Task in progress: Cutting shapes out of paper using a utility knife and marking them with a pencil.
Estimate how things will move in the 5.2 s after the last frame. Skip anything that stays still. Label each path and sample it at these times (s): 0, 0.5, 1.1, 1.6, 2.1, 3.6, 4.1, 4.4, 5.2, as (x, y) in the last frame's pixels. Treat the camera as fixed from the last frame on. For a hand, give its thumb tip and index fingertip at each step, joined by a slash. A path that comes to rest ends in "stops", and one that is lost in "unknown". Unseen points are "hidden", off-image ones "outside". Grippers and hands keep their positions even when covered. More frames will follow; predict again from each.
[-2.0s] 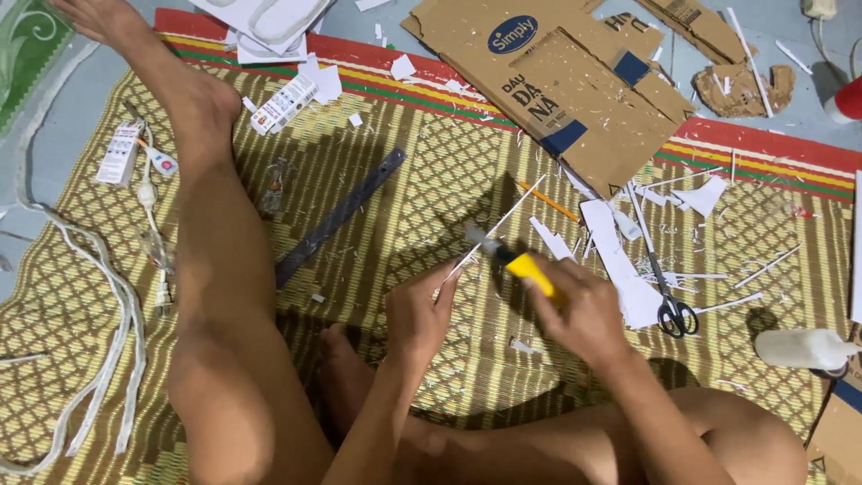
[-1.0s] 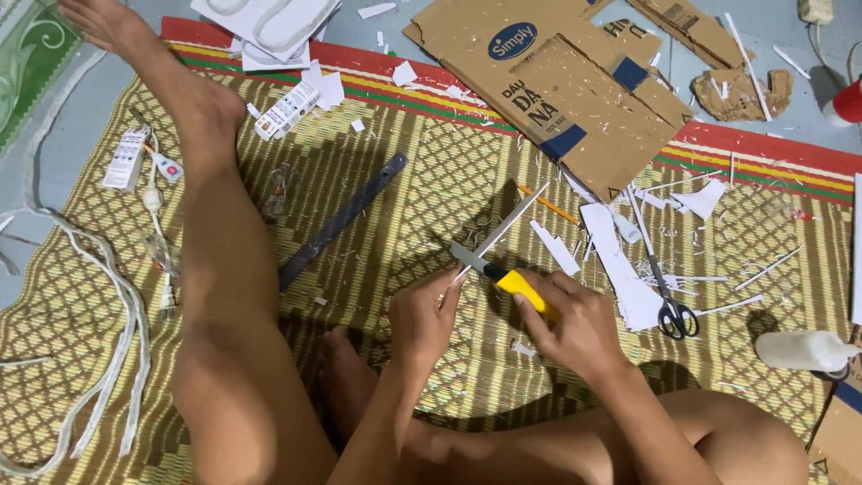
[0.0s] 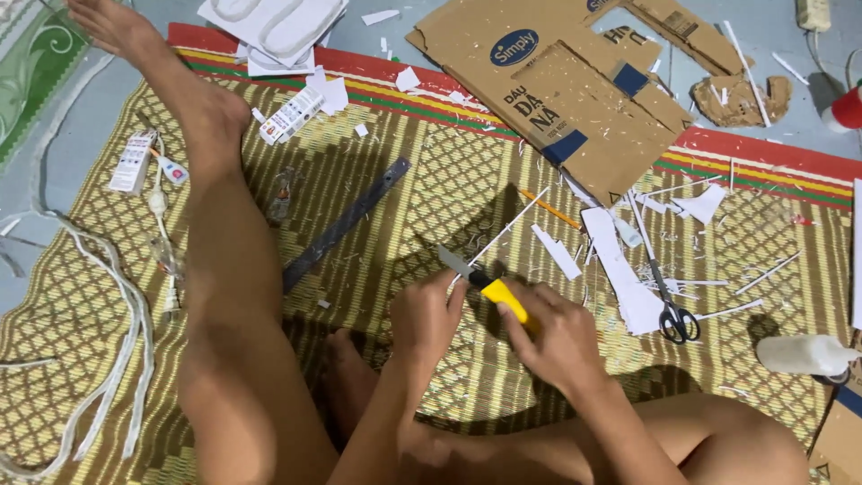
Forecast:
yellow utility knife: (496, 291) (502, 290) (554, 266) (496, 299) (503, 302) (552, 266) (510, 285) (564, 261) (495, 280)
right hand: (509, 314)/(506, 288) (514, 309)/(513, 294) (560, 285)/(563, 270) (510, 320)/(507, 296) (518, 316)/(518, 287) (564, 287)/(562, 263) (526, 302)/(519, 281) (575, 281)/(576, 267) (506, 299)/(505, 281)

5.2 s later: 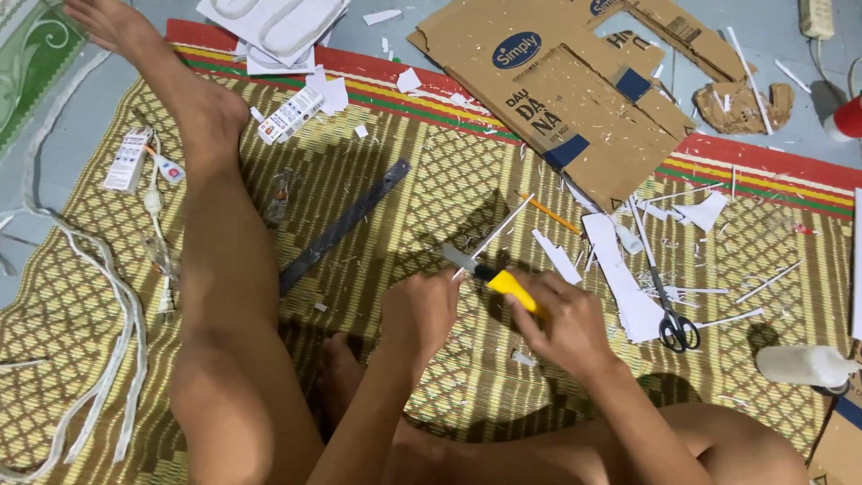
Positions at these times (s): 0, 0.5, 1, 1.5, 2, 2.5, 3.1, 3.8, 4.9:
yellow utility knife: (501, 282) (567, 249) (510, 260) (609, 180) (609, 225) (563, 294) (604, 263) (572, 277) (560, 279)
white rectangular paper board: (493, 236) (478, 235) (463, 336) (472, 323) (463, 297) (429, 241) (480, 228) (468, 248) (481, 237)
left hand: (458, 284)/(454, 284) (450, 282)/(445, 284) (467, 315)/(426, 318) (453, 314)/(407, 317) (432, 281)/(421, 265) outside/(70, 8) (321, 134)/(307, 109) (453, 255)/(445, 222) (459, 243)/(461, 217)
right hand: (512, 300)/(511, 283) (575, 274)/(567, 260) (492, 284)/(490, 283) (576, 198)/(570, 216) (570, 262)/(572, 245) (532, 307)/(529, 298) (608, 274)/(591, 277) (568, 298)/(558, 269) (560, 294)/(552, 264)

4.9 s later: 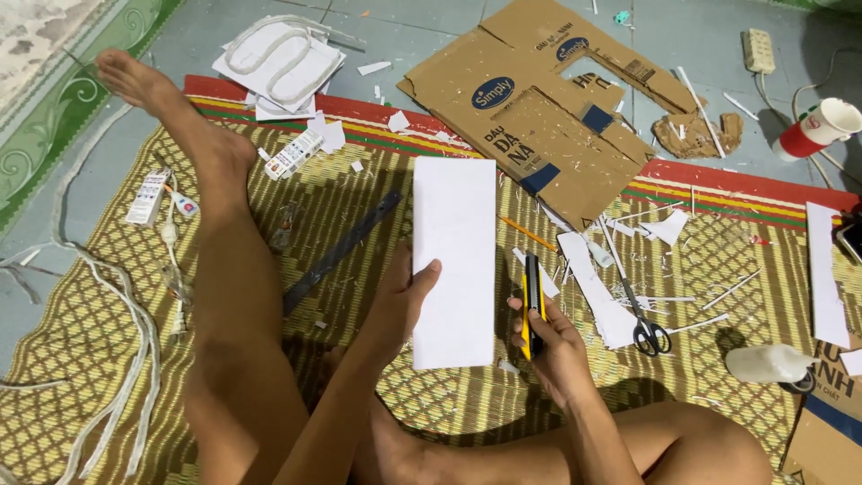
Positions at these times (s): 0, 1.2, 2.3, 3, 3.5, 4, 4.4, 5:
yellow utility knife: (533, 302) (536, 305) (566, 264) (566, 304) (595, 305) (604, 304) (575, 301) (560, 304)
white rectangular paper board: (454, 263) (468, 253) (464, 269) (398, 234) (513, 276) (495, 284) (442, 258) (435, 235)
left hand: (434, 268)/(437, 246) (471, 290)/(437, 218) (430, 312)/(424, 302) (379, 283)/(373, 254) (490, 327)/(488, 300) (508, 322)/(495, 281) (425, 298)/(404, 258) (429, 248)/(418, 216)
right hand: (533, 315)/(526, 288) (531, 311)/(527, 302) (541, 268)/(539, 255) (552, 312)/(547, 299) (582, 310)/(576, 298) (594, 307)/(587, 295) (584, 294)/(560, 287) (553, 309)/(544, 308)

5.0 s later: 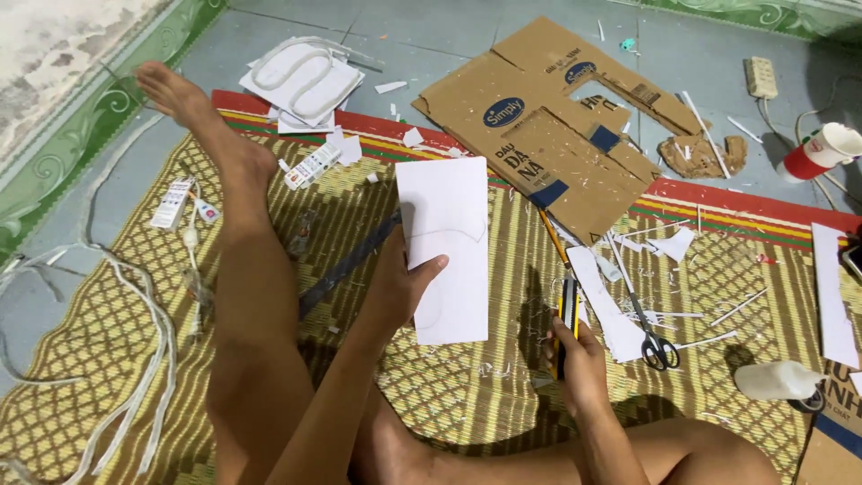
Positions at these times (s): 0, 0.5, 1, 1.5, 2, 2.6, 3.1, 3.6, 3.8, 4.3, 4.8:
yellow utility knife: (566, 321) (560, 320) (560, 325) (576, 311) (564, 244) (566, 241) (549, 316) (527, 329) (512, 318) (473, 305) (534, 289)
white rectangular paper board: (446, 251) (445, 268) (434, 284) (426, 334) (449, 356) (473, 290) (450, 285) (474, 279) (477, 269) stops
left hand: (440, 262)/(430, 231) (439, 279)/(414, 229) (425, 260)/(417, 244) (411, 278)/(492, 264) (441, 269)/(513, 310) (456, 260)/(465, 249) (392, 335)/(393, 308) (421, 324)/(425, 304) (440, 303)/(426, 296) (443, 304)/(437, 306) (440, 304)/(435, 307)
right hand: (559, 325)/(550, 324) (556, 336)/(556, 306) (558, 340)/(552, 309) (556, 320)/(555, 308) (525, 264)/(536, 248) (533, 264)/(544, 242) (544, 337)/(526, 320) (523, 347)/(511, 342) (510, 334)/(509, 315) (482, 324)/(480, 296) (543, 304)/(544, 282)

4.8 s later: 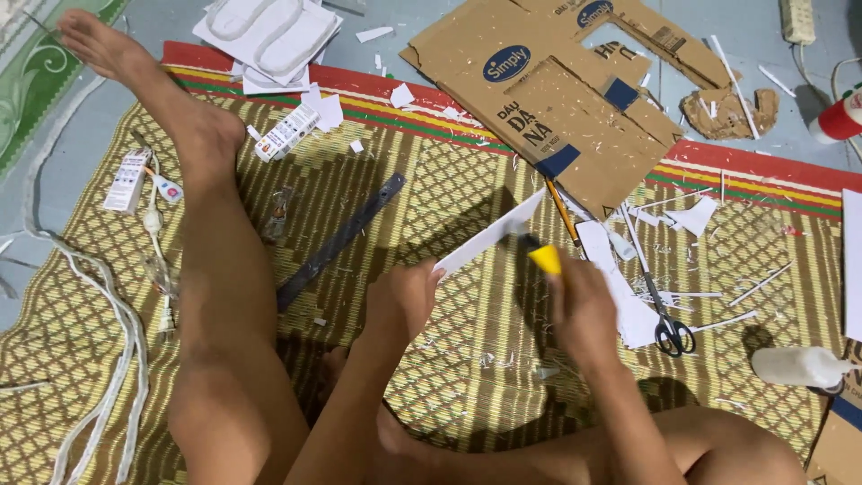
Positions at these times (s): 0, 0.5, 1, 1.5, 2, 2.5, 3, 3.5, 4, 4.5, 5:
yellow utility knife: (543, 257) (511, 269) (508, 265) (589, 231) (506, 286) (498, 280) (564, 260) (532, 273) (523, 280) (551, 263) (550, 267)
white rectangular paper board: (486, 237) (482, 284) (465, 328) (441, 282) (469, 258) (492, 253) stops
left hand: (439, 276)/(434, 279) (447, 299)/(441, 287) (446, 285)/(417, 243) (408, 254)/(374, 228) (440, 292)/(433, 272) (458, 282)/(449, 284) stops
right hand: (552, 275)/(553, 249) (484, 287)/(487, 264) (493, 298)/(491, 295) (554, 247)/(554, 245) (509, 306)/(513, 280) (506, 302)/(511, 277) (571, 281)/(578, 257) (539, 296)/(543, 275) (525, 300)/(532, 278) (556, 282)/(561, 266) (546, 285)/(556, 257)

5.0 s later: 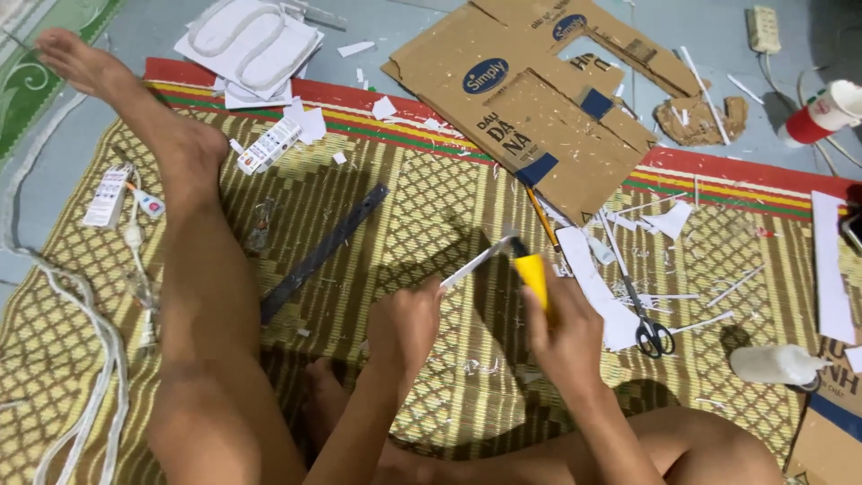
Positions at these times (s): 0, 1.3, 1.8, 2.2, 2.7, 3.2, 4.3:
yellow utility knife: (529, 272) (472, 297) (482, 294) (472, 297) (484, 295) (519, 276) (511, 281)
right hand: (526, 290)/(535, 263) (484, 317)/(486, 283) (491, 318)/(490, 286) (483, 322)/(480, 293) (493, 318)/(492, 296) (524, 297)/(527, 271) (516, 304)/(519, 285)

